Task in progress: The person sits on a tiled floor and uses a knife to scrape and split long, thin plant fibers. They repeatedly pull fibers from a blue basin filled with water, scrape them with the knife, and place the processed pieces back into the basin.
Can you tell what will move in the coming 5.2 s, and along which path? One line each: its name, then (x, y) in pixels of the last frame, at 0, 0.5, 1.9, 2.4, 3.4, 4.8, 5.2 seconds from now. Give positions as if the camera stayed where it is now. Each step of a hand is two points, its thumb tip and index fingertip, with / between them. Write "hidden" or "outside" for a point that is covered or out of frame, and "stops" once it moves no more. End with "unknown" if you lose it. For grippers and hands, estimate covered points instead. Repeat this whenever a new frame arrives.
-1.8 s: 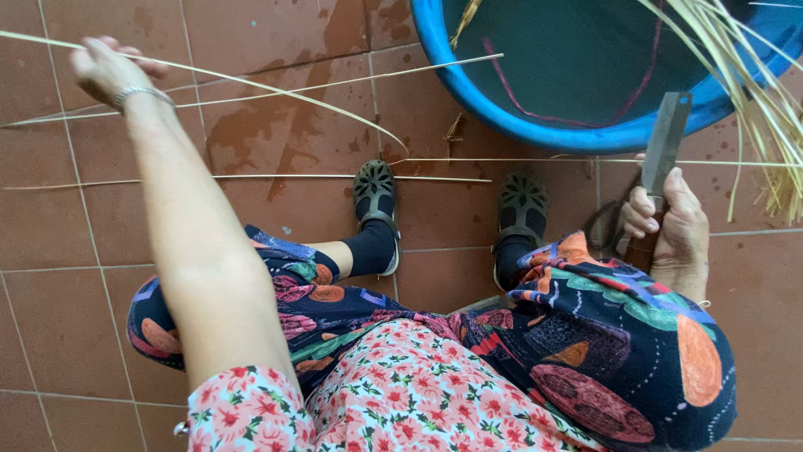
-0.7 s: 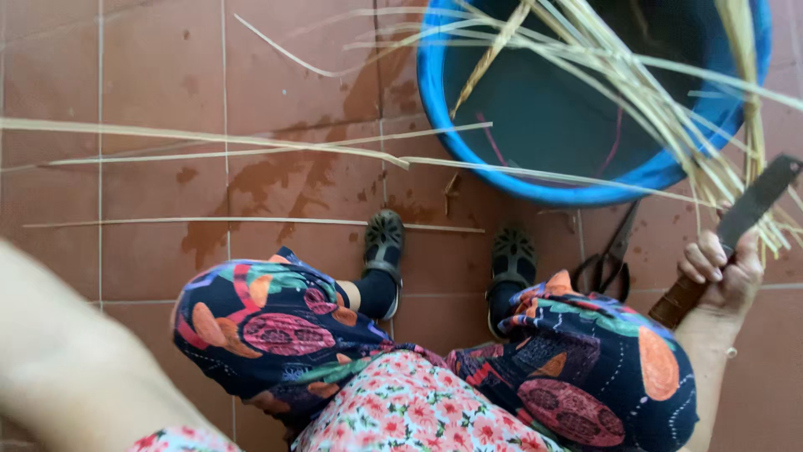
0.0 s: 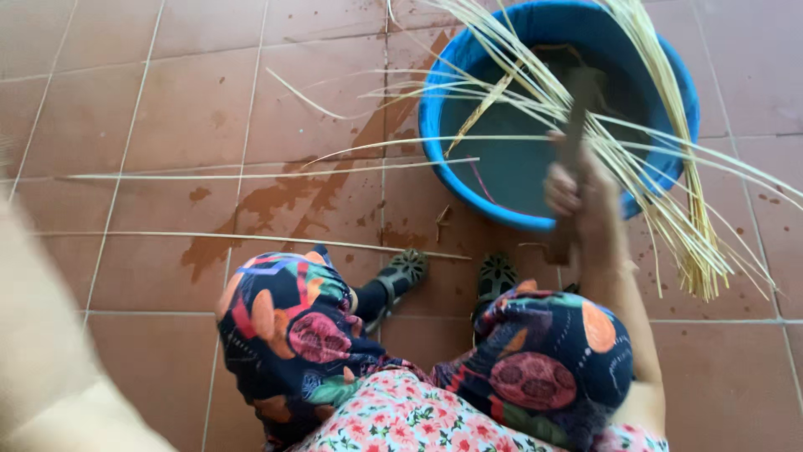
wooden-handled knife: (571, 163) (581, 203) (563, 227) (550, 239) (540, 244) stops
long pale fiber strip: (141, 199) (369, 146) (330, 169) (326, 176) (328, 173) (318, 177) (315, 177)
long pale fiber strip: (552, 138) (577, 211) (586, 199) stops
left hand: (208, 110)/(218, 112) (364, 142)/(361, 145) (497, 209)/(496, 208) (512, 225)/(517, 223) (515, 225)/(509, 226) (503, 224)/(498, 224) (508, 225)/(500, 227)
right hand: (592, 142)/(553, 148) (601, 191)/(563, 174) (579, 223)/(555, 198) (573, 230)/(533, 210) (563, 238)/(523, 222) (563, 231)/(522, 220) (560, 230)/(516, 222)

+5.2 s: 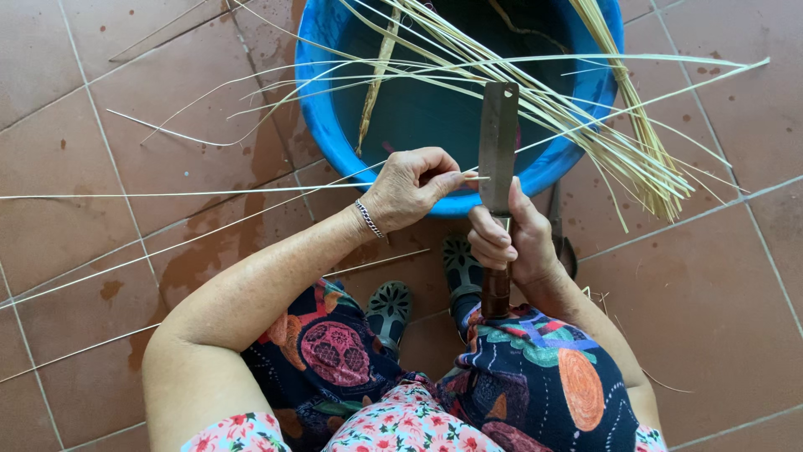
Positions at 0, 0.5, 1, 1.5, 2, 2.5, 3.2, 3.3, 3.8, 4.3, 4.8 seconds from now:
wooden-handled knife: (497, 198) (491, 195) (504, 192) (506, 195) (490, 192) (472, 185) (515, 162) (522, 162) (584, 145) (515, 151) (492, 161)
long pale fiber strip: (213, 192) (214, 215) (231, 209) (232, 208) (238, 211) (215, 215) (244, 213) (242, 212) (350, 164) (366, 171) (440, 152)
left hand: (463, 180)/(456, 181) (467, 178)/(459, 181) (459, 174)/(451, 176) (460, 180)/(453, 180) (459, 196)/(453, 177) (456, 173)/(461, 164) (374, 139)/(369, 139) (357, 129)/(349, 127) (214, 82)/(210, 86) (350, 81)/(347, 73) (448, 150)/(441, 117)
right hand: (523, 176)/(470, 180) (514, 180)/(472, 181) (530, 173)/(480, 165) (532, 178)/(476, 170) (517, 178)/(471, 181) (488, 164)/(468, 186) (534, 131)/(498, 136) (544, 129)/(507, 134) (616, 116)/(575, 117) (538, 134)/(495, 121) (520, 138)/(473, 150)

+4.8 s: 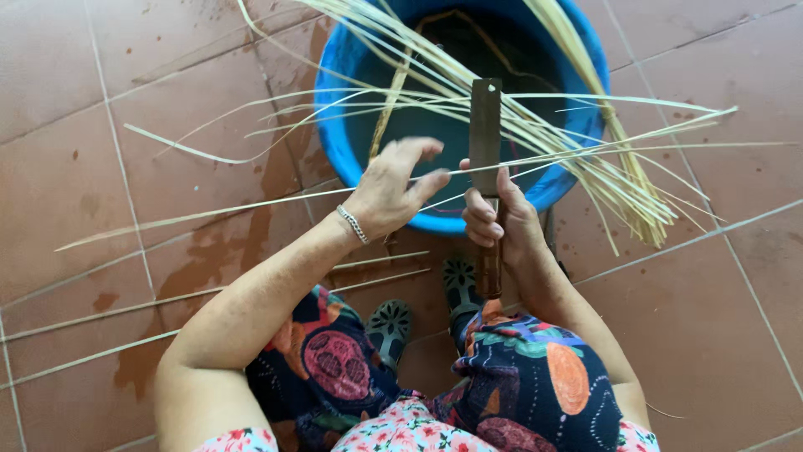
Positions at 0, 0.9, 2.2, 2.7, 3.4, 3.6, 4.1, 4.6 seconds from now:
wooden-handled knife: (486, 186) hidden (556, 169) (564, 164) (593, 150) (552, 161) (558, 175) (556, 181)
long pale fiber strip: (439, 176) (253, 234) (364, 153) (365, 148) (386, 133) (415, 127) (459, 136) (470, 129)
left hand: (447, 172)/(442, 143) (312, 355)/(328, 336) (332, 130)/(339, 148) (325, 138)/(334, 150) (337, 148)/(345, 145) (381, 145)/(385, 140) (422, 155)/(425, 149) (419, 158)/(422, 151)
right hand: (511, 166)/(468, 175) (470, 412)/(436, 396) (587, 146)/(540, 141) (588, 138)/(551, 136) (622, 131)/(578, 114) (584, 140)/(533, 126) (593, 163)/(542, 133) (597, 162)/(551, 137)

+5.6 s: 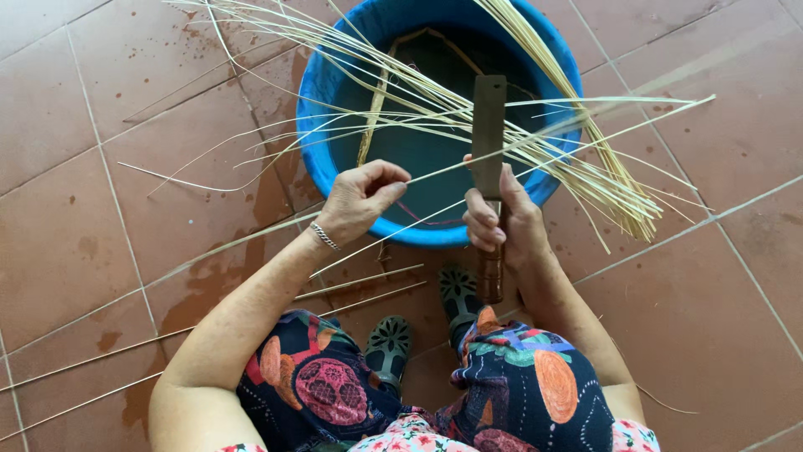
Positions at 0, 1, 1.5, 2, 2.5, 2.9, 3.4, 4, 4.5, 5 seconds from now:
wooden-handled knife: (488, 188) (447, 262) (477, 244) (507, 226) (544, 174) (560, 157) (570, 153) (498, 173) (455, 203) (452, 209)
long pale fiber strip: (433, 172) (397, 255) (314, 367) (370, 251) (377, 200) (377, 180) (379, 175) (426, 150) (472, 172) (487, 171)
left hand: (405, 188)/(409, 178) (364, 243)/(368, 235) (317, 361)/(312, 336) (354, 237)/(352, 247) (354, 182)/(353, 194) (352, 182)/(351, 176) (348, 177)/(351, 175) (381, 181)/(384, 179) (408, 194)/(406, 194) (405, 202)/(407, 206)
right hand: (510, 163)/(464, 158) (484, 262)/(444, 267) (452, 410)/(410, 401) (543, 221)/(472, 218) (575, 155)/(518, 148) (591, 135)/(544, 130) (594, 132)/(556, 127) (518, 154)/(476, 147) (470, 180)/(437, 184) (470, 183)/(428, 189)

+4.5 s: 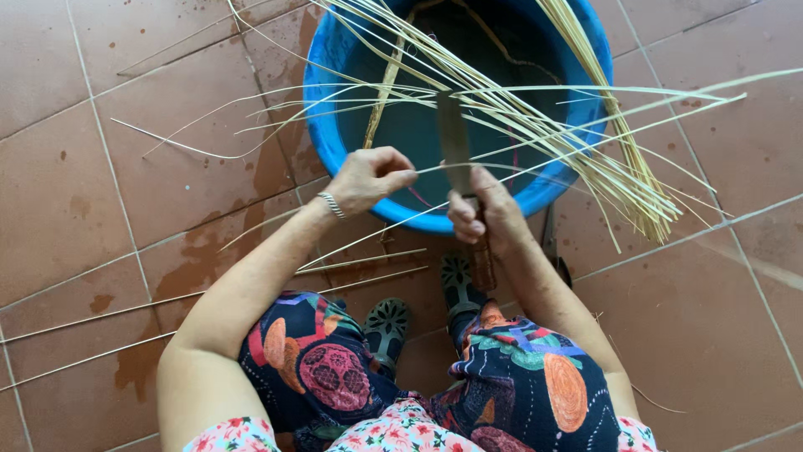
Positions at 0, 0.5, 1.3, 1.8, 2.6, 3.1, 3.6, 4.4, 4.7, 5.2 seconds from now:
wooden-handled knife: (463, 188) (460, 195) (468, 189) (452, 198) (453, 195) (440, 223) (400, 265) (485, 203) (503, 199) (530, 199)
long pale fiber strip: (483, 156) (499, 155) (498, 150) (505, 152) (508, 135) (496, 129) (480, 49) (432, 71) (475, 100) (466, 96)
long pale fiber strip: (514, 175) (514, 175) (514, 175) (514, 175) (514, 175) (514, 175) (514, 175) (514, 175) (514, 175) (459, 165)
left hand: (413, 175)/(411, 175) (410, 184)/(412, 188) (407, 182)/(407, 184) (414, 182)/(412, 186) (413, 174)/(406, 147) (457, 152)/(457, 156) (445, 67)/(449, 69) (224, 80)/(233, 76) (357, 135)/(361, 123) (398, 175)/(398, 171)
right hand: (481, 165)/(445, 167) (481, 169)/(435, 172) (491, 162)/(456, 169) (472, 172)/(443, 181) (468, 169)/(435, 177) (436, 182)/(413, 197) (387, 259)/(370, 256) (500, 181)/(459, 176) (525, 178)/(480, 172) (558, 179)/(517, 170)

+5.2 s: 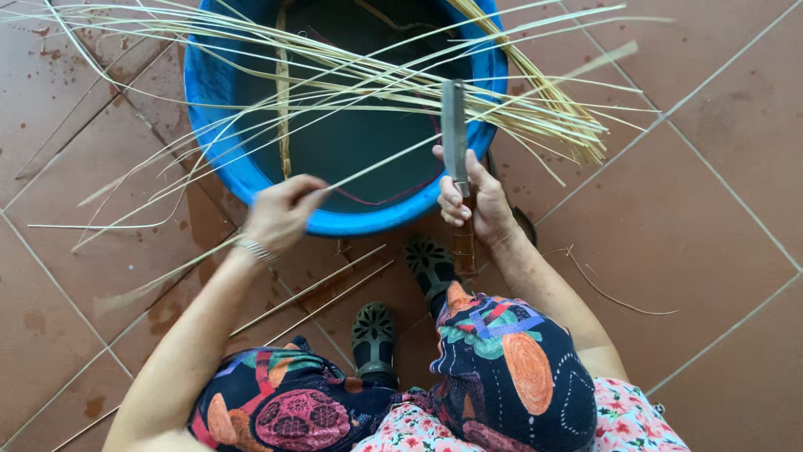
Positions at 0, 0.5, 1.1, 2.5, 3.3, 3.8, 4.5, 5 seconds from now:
wooden-handled knife: (458, 176) (486, 161) (382, 213) (401, 219) (402, 226) (403, 226) (394, 228) (400, 225)
long pale fiber strip: (364, 172) (327, 213) (276, 270) (191, 342) (132, 330) (132, 328) stops
left hand: (322, 195)/(323, 190) (155, 296)/(150, 290) (353, 209)/(356, 204) (363, 205)/(370, 203) (363, 212)/(366, 211) (365, 211)/(366, 212) (370, 212)/(362, 213) (361, 213)/(363, 215)
right hand: (476, 148)/(437, 150) (504, 136)/(462, 138) (393, 185)/(361, 176) (405, 211)/(380, 183) (410, 200)/(371, 205) (411, 196)/(371, 205) (406, 205)/(368, 209) (411, 197)/(365, 204)

